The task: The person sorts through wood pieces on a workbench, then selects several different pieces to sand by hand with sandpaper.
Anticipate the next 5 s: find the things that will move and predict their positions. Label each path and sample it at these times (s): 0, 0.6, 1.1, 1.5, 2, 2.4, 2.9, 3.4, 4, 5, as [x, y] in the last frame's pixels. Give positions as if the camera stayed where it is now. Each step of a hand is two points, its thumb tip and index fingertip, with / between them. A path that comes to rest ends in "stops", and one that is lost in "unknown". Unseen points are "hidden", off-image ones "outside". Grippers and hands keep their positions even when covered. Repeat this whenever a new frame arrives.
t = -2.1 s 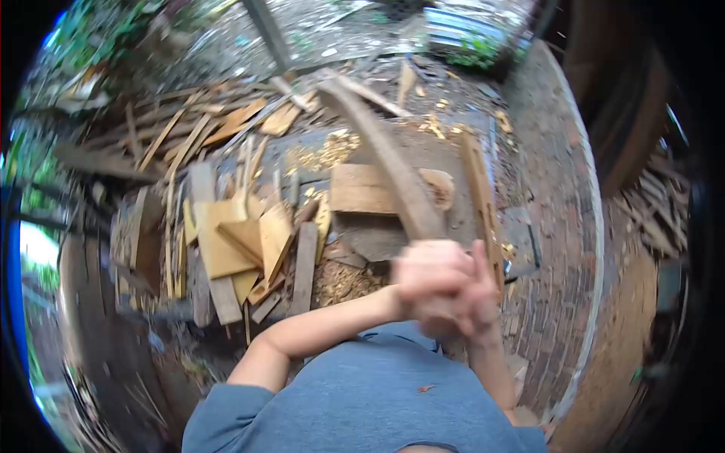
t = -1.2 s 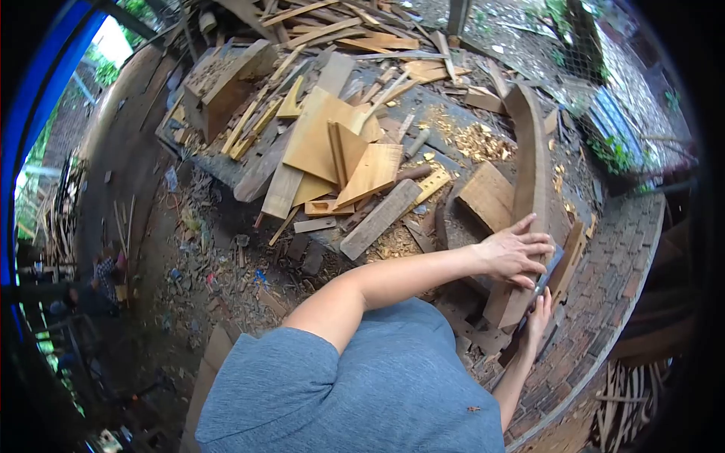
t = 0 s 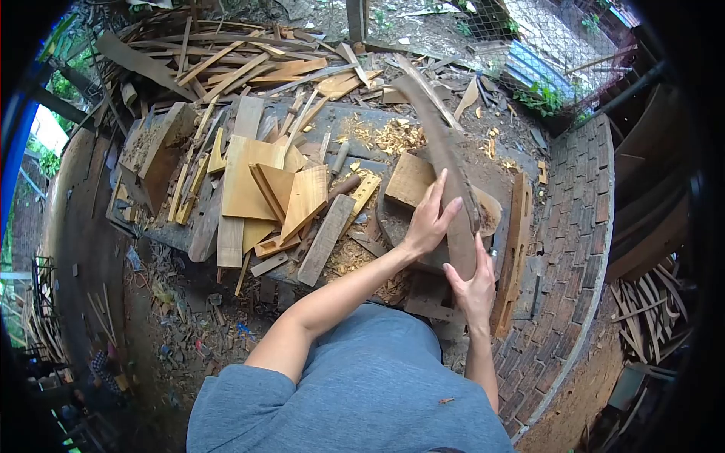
long curved timber with bark: [449, 170] [425, 169] [431, 173] [434, 168] stops
thin wooden stick: [242, 273] [242, 273] [242, 273] [242, 273] [256, 267] [246, 259] [246, 258] [255, 261] [241, 281] [241, 283]
light wedge-shaped wood board: [306, 198] [306, 198] [306, 198] [306, 198] [306, 198] [306, 198] [306, 198] [306, 198] [305, 178] [301, 172]
long pale flat plank: [237, 181] [237, 181] [237, 181] [237, 181] [241, 188] [230, 195] [228, 202] [233, 190] [247, 184] [238, 177]
left hand: [458, 202]/[440, 171] [433, 231]/[436, 204] [397, 243]/[399, 221] [251, 275]/[240, 270] [256, 280]/[251, 287] [243, 275]/[242, 283] [247, 276]/[240, 276] [253, 275]/[252, 282] [237, 265]/[244, 268] [221, 182]/[216, 180]
right hand: [448, 267]/[480, 233] [451, 278]/[457, 248] [461, 272]/[474, 249] [438, 284]/[438, 266] [401, 287]/[392, 270] [389, 290]/[377, 279] [395, 324]/[382, 318] [301, 233]/[321, 203] [287, 198]/[293, 176] [284, 194]/[288, 171]

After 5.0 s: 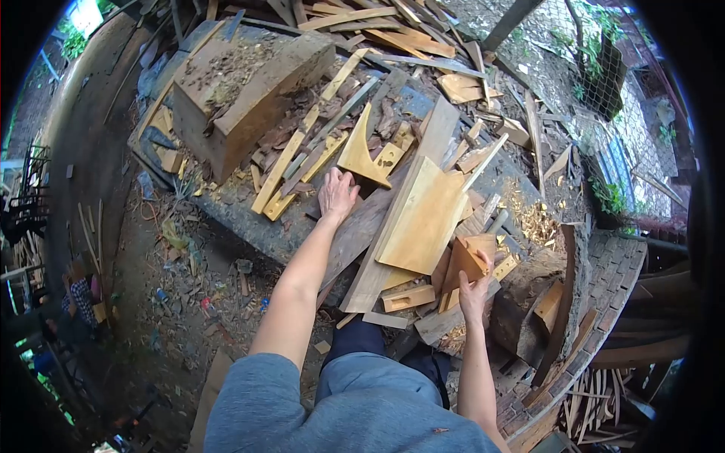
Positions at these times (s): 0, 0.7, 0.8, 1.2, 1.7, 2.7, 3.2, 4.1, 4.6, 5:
maroon sandpaper sheet: hidden [444, 284] [457, 298] [485, 314] [491, 340] [473, 355] [475, 356] [547, 366] [540, 372] [548, 375]
yellow triangular wood piece with curved edge: [359, 155] [359, 155] [359, 155] [359, 155] [359, 155] [359, 155] [345, 155] [542, 351] [538, 353] [535, 356]
stack of brown triangular wood pieces: [469, 259] [483, 273] [483, 273] [483, 273] [483, 273] [481, 224] [471, 218] stops
light wedge-shaped wood board: [481, 249] [485, 263] [485, 263] [485, 263] [485, 263] [483, 239] stops
left hand: [356, 188]/[349, 182] [413, 286]/[405, 285] [430, 304]/[422, 301] [463, 315]/[455, 313] [452, 301]/[450, 292] [488, 229]/[491, 202] [340, 159]/[340, 162] [539, 337]/[536, 349] [527, 344]/[526, 356] [526, 348]/[525, 358]
right hand: [465, 272]/[480, 251] [473, 283]/[472, 264] [480, 292]/[476, 274] [503, 317]/[504, 300] [494, 339]/[492, 331] [472, 358]/[481, 345] [473, 359]/[479, 346] [540, 369]/[555, 354] [537, 371]/[550, 360] [540, 373]/[552, 360]

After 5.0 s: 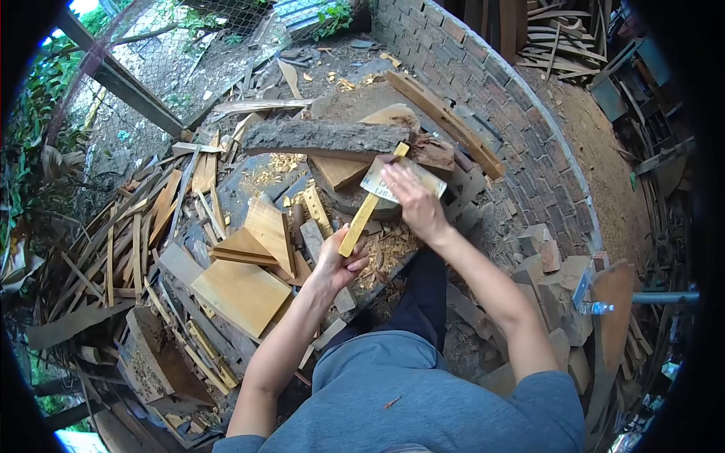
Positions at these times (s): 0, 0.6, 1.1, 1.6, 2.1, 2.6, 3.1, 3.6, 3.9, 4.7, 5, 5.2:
maroon sandpaper sheet: [403, 182] [396, 185] [404, 193] [412, 150] [388, 164] [380, 162] [410, 124] [376, 166] [392, 139] [372, 157] [386, 114] [390, 118]
yellow triangular wood piece with curved edge: [372, 203] [365, 211] [343, 228] [337, 205] [367, 157] [372, 156] [367, 167] [366, 162] [361, 170] [355, 171] stops
left hand: [348, 223]/[356, 229] [343, 230]/[356, 238] [329, 260]/[308, 227] [349, 218]/[349, 212] [362, 190]/[360, 175] [362, 195]/[360, 180] [364, 193]/[362, 176] [362, 195]/[358, 189] [366, 192]/[361, 188] [336, 161]/[353, 164] [333, 164]/[353, 164] [334, 197]/[324, 168]
right hand: [395, 197]/[378, 180] [400, 193]/[382, 174] [395, 209]/[391, 179] [408, 164]/[408, 147] [386, 163]/[368, 154] [377, 157]/[362, 144] [394, 137]/[377, 128] [378, 158]/[358, 146] [396, 138]/[382, 129] [371, 154]/[355, 140] [394, 121]/[383, 111] [395, 124]/[385, 112]

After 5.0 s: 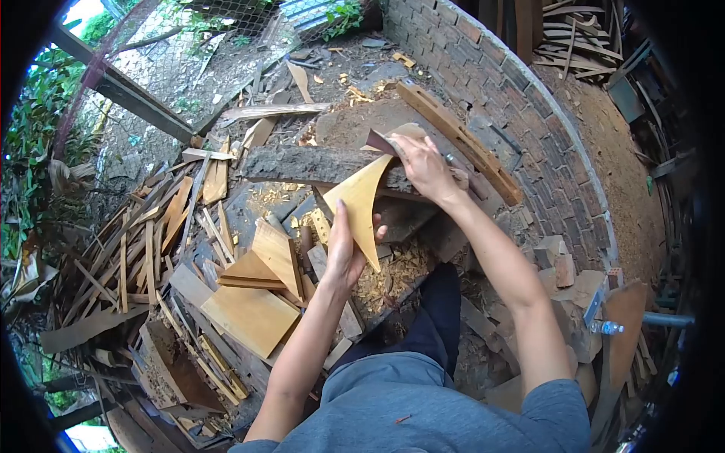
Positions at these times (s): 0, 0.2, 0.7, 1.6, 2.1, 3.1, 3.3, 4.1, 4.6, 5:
maroon sandpaper sheet: [394, 142] [399, 145] [417, 143] [399, 171] [398, 172] [418, 163] [411, 180] [408, 171] [402, 176] [410, 166]
left hand: [336, 203]/[358, 199] [337, 238]/[326, 209] [365, 199]/[356, 180] [358, 198]/[356, 186] [356, 200]/[350, 185] [359, 202]/[355, 192] [362, 202]/[356, 191] [364, 201]/[355, 191] [359, 208]/[354, 195] [361, 208]/[355, 195]
right hand: [403, 150]/[392, 138] [404, 153]/[394, 138] [409, 143]/[395, 137] [392, 172]/[380, 158] [391, 179]/[379, 164] [405, 174]/[401, 156] [402, 187]/[397, 169] [398, 177]/[388, 160] [394, 183]/[380, 167] [402, 174]/[388, 155]

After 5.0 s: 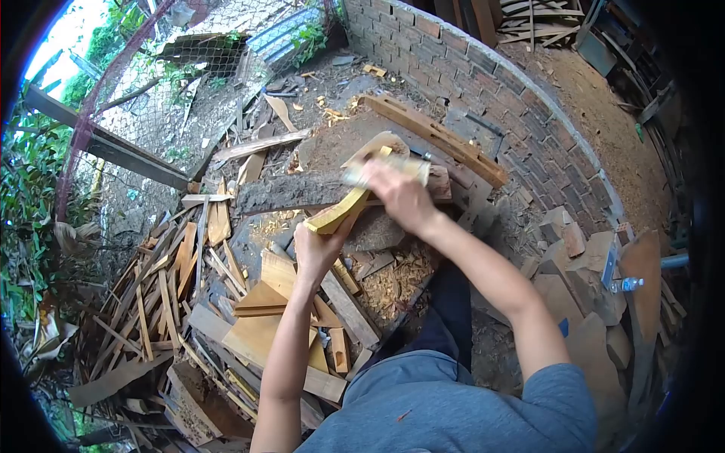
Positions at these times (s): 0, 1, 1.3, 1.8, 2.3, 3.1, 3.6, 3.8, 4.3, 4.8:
maroon sandpaper sheet: [386, 172] [371, 191] [375, 178] [365, 186] [393, 161] [394, 284] [422, 255] [384, 154] [356, 181] [359, 188]
yellow triangular wood piece with curved edge: [346, 208] [337, 212] [337, 211] [336, 215] [354, 217] [382, 211] [346, 219] [352, 215] [351, 218] [352, 221]
left hand: [348, 221]/[340, 210] [326, 211]/[332, 208] [324, 209]/[330, 207] [322, 213]/[329, 209] [330, 208]/[342, 213] [337, 222]/[366, 227] [345, 219]/[350, 219] [357, 219]/[360, 220] stops
right hand: [381, 181]/[364, 167] [365, 198]/[353, 183] [356, 190]/[348, 173] [357, 191]/[352, 179] [394, 172]/[380, 159] [391, 270]/[395, 255] [419, 232]/[423, 240] [386, 168]/[392, 162] [368, 193]/[358, 182] [375, 191]/[366, 182]

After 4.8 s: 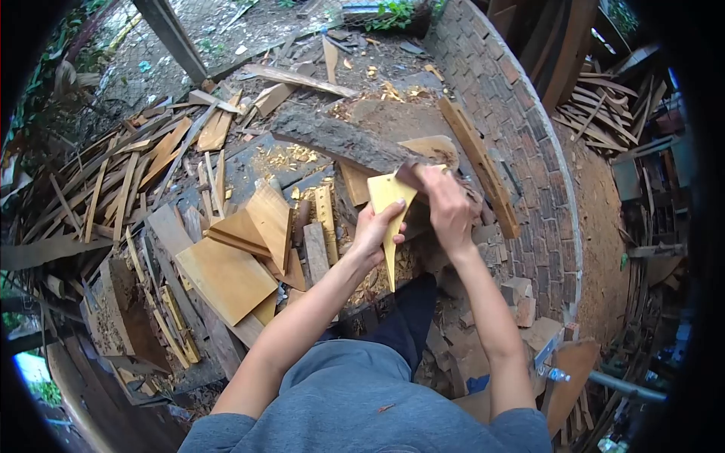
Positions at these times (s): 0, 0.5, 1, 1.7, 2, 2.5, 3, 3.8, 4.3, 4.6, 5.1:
maroon sandpaper sheet: [417, 176] [473, 188] [434, 177] [426, 196] [426, 188] [435, 173] [482, 201] [446, 178] [428, 192] [433, 181] [420, 178]
yellow triangular wood piece with curved edge: [391, 200] [411, 198] [398, 193] [397, 195] [396, 191] [395, 185] [393, 172] [396, 188] stops
left hand: [401, 200]/[397, 202] [411, 222]/[409, 207] [398, 213]/[398, 189] [393, 215]/[394, 197] [394, 210]/[395, 194] [395, 207]/[394, 191] [396, 195]/[380, 206] [394, 209]/[395, 193] [392, 209]/[392, 196] [393, 208]/[393, 195] [397, 207]/[396, 192]
right hand: [431, 187]/[426, 173] [495, 178]/[483, 172] [434, 187]/[428, 169] [428, 197]/[417, 180] [435, 191]/[425, 172] [434, 177]/[432, 164] [493, 206]/[492, 197] [441, 190]/[429, 172] [433, 194]/[422, 170] [439, 191]/[430, 170] [427, 184]/[420, 166]

